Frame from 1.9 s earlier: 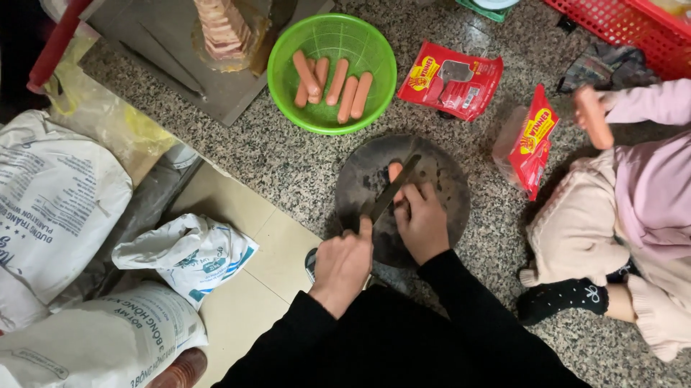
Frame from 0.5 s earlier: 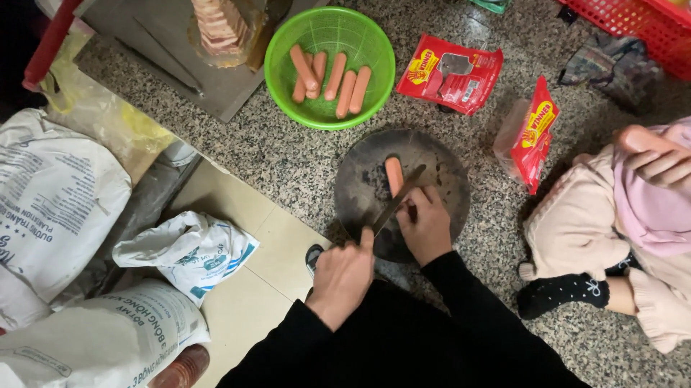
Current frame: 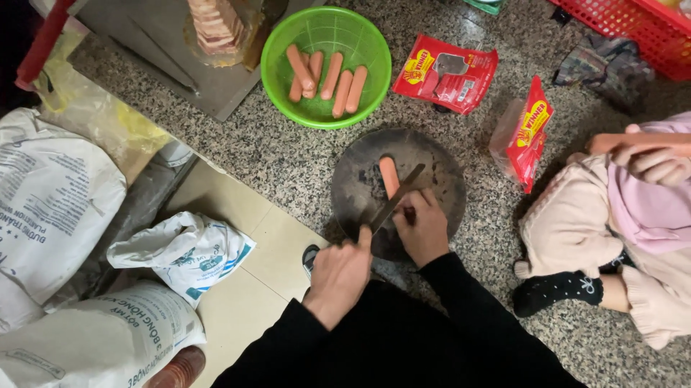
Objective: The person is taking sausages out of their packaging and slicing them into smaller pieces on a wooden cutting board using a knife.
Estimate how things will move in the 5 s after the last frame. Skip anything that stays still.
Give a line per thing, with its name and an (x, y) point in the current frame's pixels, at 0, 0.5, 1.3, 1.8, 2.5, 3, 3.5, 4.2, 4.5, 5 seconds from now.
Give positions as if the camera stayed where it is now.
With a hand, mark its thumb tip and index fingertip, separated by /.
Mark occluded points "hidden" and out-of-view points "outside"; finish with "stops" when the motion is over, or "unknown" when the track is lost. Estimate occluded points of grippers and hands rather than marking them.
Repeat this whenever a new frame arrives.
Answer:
kitchen knife: (393, 200) (397, 202) (319, 191) (337, 196) (357, 194) (342, 194) (370, 186) (368, 199) (371, 192) (378, 198)
pink sausage: (391, 179) (393, 180) (354, 95) (316, 76) stops
pink sausage: (641, 144) (641, 144) (641, 144) (641, 144) (646, 185) (381, 177) stops
left hand: (366, 256)/(361, 226) (365, 249)/(362, 229) (311, 248)/(306, 240) (319, 253)/(313, 244) (335, 249)/(330, 239) (329, 240)/(322, 233) (342, 239)/(338, 214) (344, 246)/(339, 227) (345, 243)/(340, 220) (349, 248)/(345, 230)
right hand: (398, 214)/(402, 210) (400, 215)/(405, 209) (359, 116)/(379, 88) (562, 200)/(613, 206) (630, 208)/(655, 221) (379, 193)/(391, 191) (379, 201)/(382, 193) (380, 202)/(385, 201) (384, 211)/(381, 201) (386, 215)/(385, 207)

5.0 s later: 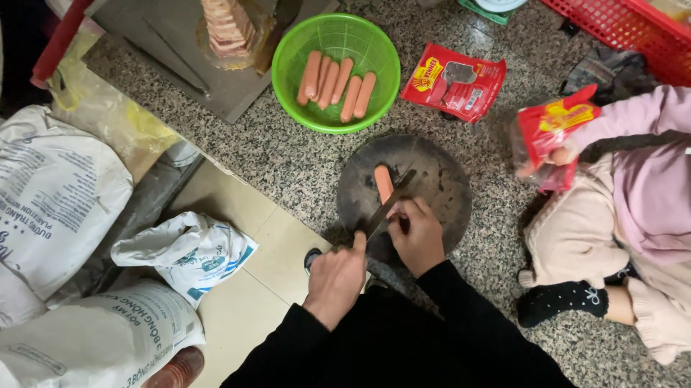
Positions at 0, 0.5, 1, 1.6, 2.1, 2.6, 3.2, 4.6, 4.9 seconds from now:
kitchen knife: (387, 206) (387, 219) (397, 209) (370, 212) (344, 214) (391, 188) (397, 184) (396, 196) (404, 184)
pink sausage: (387, 189) (387, 190) (388, 191) (388, 190) (390, 190) (398, 186) stops
left hand: (357, 255)/(353, 237) (355, 268)/(352, 242) (364, 259)/(365, 233) (356, 256)/(343, 240) (334, 251)/(325, 234) (367, 244)/(361, 219) (373, 239)/(367, 213) (369, 250)/(365, 224) (377, 238)/(373, 213)
right hand: (395, 223)/(393, 214) (394, 223)/(399, 216) (396, 223)/(401, 222) (396, 222)/(391, 209) (392, 210)/(402, 204) (403, 204)/(402, 201) (402, 203)/(403, 204) stops

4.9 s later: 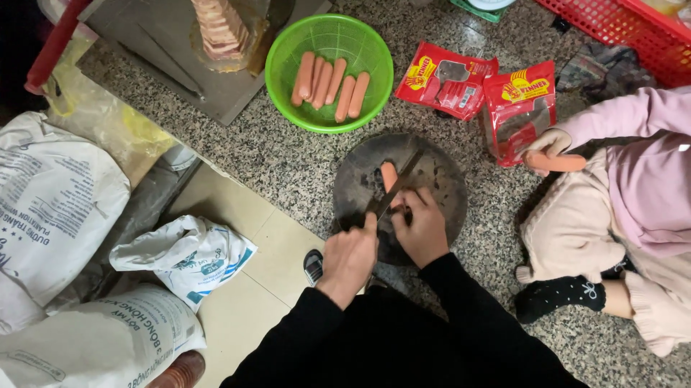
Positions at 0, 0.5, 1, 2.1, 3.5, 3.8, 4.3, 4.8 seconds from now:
kitchen knife: (396, 185) (402, 175) (392, 205) (393, 214) (325, 196) (338, 199) (347, 197) (351, 195)
pink sausage: (392, 184) (391, 183) (391, 184) (392, 186) (330, 99) stops
pink sausage: (556, 162) (556, 162) (556, 162) (556, 162) (556, 162) (576, 132) (538, 150) (418, 180)
left hand: (370, 239)/(367, 214) (378, 226)/(374, 204) (364, 259)/(360, 231) (359, 260)/(356, 237) (316, 251)/(312, 245) (326, 251)/(321, 240) (330, 250)/(328, 237) (333, 246)/(328, 237)
right hand: (396, 208)/(399, 207) (394, 212)/(398, 205) (397, 213)/(403, 211) (400, 218)/(406, 215) (405, 152)/(409, 138) (532, 152)/(570, 126) (524, 164)/(538, 157) (417, 199)/(425, 187)

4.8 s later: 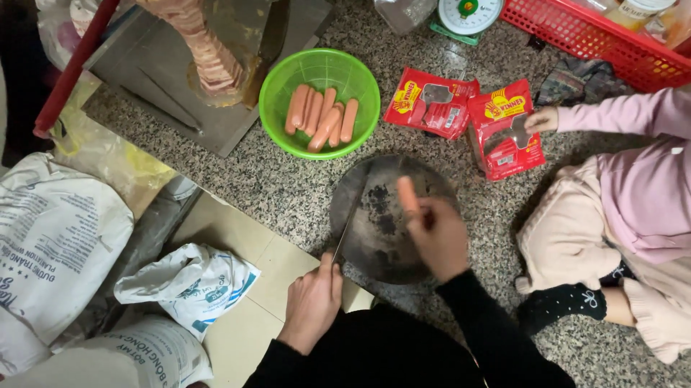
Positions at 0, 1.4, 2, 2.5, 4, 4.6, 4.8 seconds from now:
kitchen knife: (350, 218) (378, 215) (378, 229) (381, 233) (378, 214) stops
pink sausage: (410, 202) (379, 205) (380, 206) (380, 207) (385, 202) stops
left hand: (334, 268)/(329, 260) (359, 272)/(352, 245) (353, 282)/(348, 256) (353, 286)/(350, 258) (356, 272)/(351, 245) (358, 269)/(352, 244) (359, 266)/(353, 241)
right hand: (414, 218)/(421, 206) (385, 224)/(389, 221) (391, 233)/(393, 227) (392, 236)/(397, 231) (390, 219)/(390, 217) stops

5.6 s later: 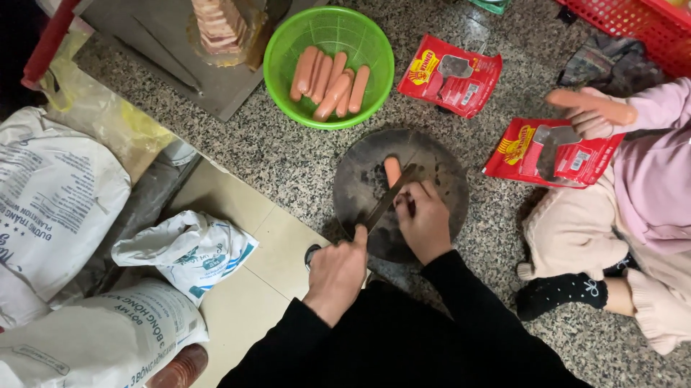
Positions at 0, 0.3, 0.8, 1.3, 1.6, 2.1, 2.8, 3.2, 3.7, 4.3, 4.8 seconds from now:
kitchen knife: (388, 199) (390, 205) (391, 203) (393, 211) (360, 220) (323, 203) (359, 199) (354, 199) (353, 198) (379, 194) (384, 187)
pink sausage: (395, 179) (394, 181) (393, 179) (393, 182) (395, 183) (361, 89) stops
pink sausage: (591, 106) (591, 106) (591, 106) (591, 106) (591, 106) (591, 106) (663, 134) (561, 143) (389, 181) stops
left hand: (351, 254)/(354, 225) (351, 261)/(354, 233) (354, 257)/(356, 230) (355, 259)/(356, 234) (344, 266)/(337, 246) (313, 257)/(308, 247) (338, 253)/(336, 235) (333, 253)/(327, 244) (335, 249)/(330, 243) (346, 247)/(345, 221) (357, 242)/(354, 217)
right hand: (401, 202)/(401, 196) (402, 210)/(405, 201) (401, 216)/(404, 205) (400, 214)/(406, 208) (395, 202)/(407, 190) (378, 145)/(382, 124) (596, 168)/(634, 143) (537, 175)/(560, 151) (389, 200)/(401, 188) (394, 205)/(392, 192) (392, 202)/(395, 201)

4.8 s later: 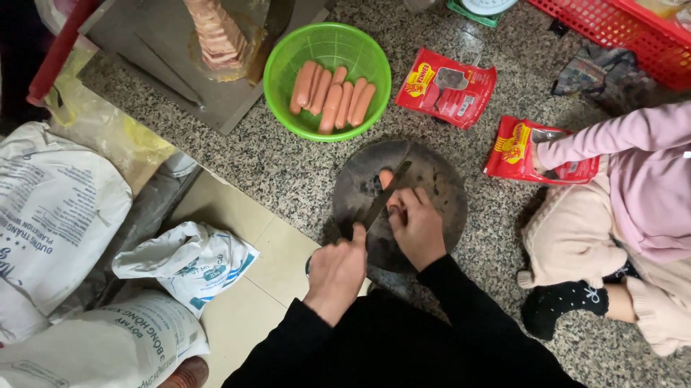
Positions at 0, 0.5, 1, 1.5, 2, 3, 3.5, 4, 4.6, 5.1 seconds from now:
kitchen knife: (384, 196) (383, 207) (384, 213) (385, 223) (356, 222) (382, 201) (389, 191) (388, 203) (391, 206) (401, 197)
left hand: (359, 251)/(355, 226) (355, 253)/(351, 233) (356, 263)/(352, 238) (352, 271)/(351, 247) (339, 267)/(335, 249) (352, 252)/(349, 229) (361, 245)/(358, 220) (356, 253)/(353, 231) (359, 257)/(356, 233) (371, 247)/(369, 222)

